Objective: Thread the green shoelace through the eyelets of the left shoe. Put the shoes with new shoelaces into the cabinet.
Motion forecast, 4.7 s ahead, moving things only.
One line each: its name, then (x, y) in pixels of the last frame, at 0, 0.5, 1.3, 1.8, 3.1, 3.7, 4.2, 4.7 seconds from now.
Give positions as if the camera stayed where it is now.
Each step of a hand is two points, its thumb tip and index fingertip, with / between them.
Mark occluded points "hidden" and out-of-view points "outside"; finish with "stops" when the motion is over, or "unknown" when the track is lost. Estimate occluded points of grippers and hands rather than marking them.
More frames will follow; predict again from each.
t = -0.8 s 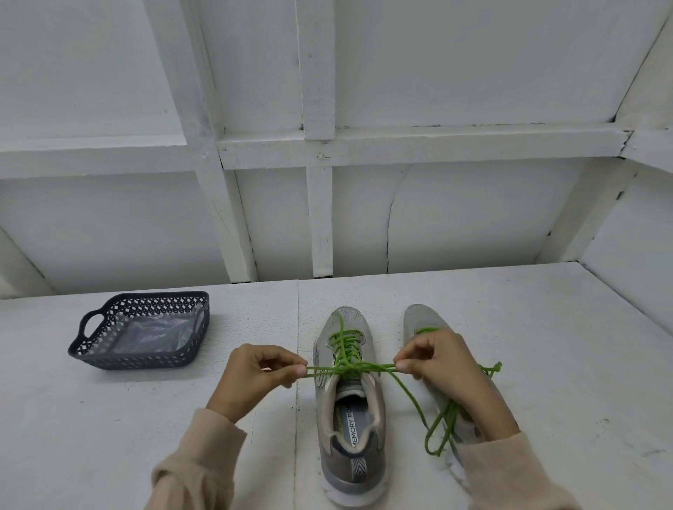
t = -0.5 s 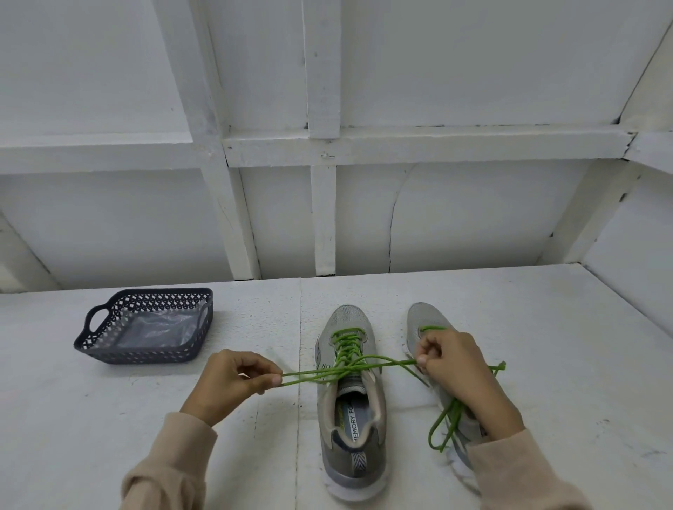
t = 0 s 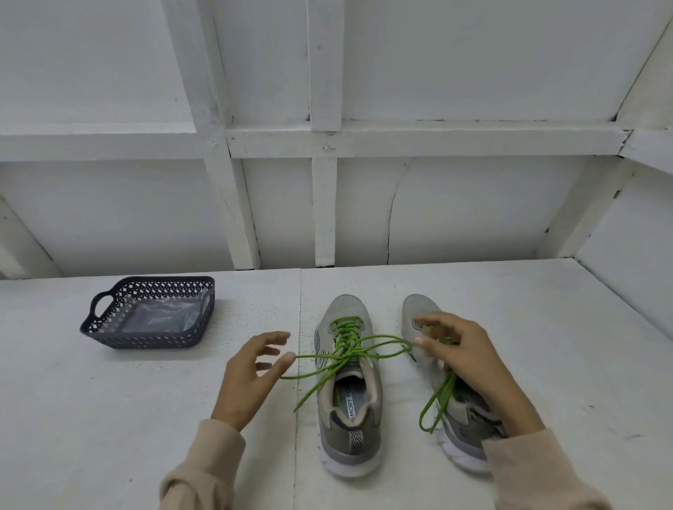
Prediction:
gray sneaker with green laces: (348, 381) (348, 381) (360, 393) (372, 435) outside outside outside outside
gray sneaker with green laces: (452, 389) (452, 389) (464, 394) (470, 437) outside outside outside outside
green shoelace: (346, 351) (346, 351) (359, 361) (370, 400) outside outside outside outside
left hand: (300, 355)/(291, 338) (403, 429)/(344, 354) (398, 451)/(330, 399) (418, 508)/(345, 449) outside outside outside outside
right hand: (414, 341)/(411, 324) (437, 397)/(472, 332) (443, 465)/(494, 398) outside/(507, 443) outside outside outside outside

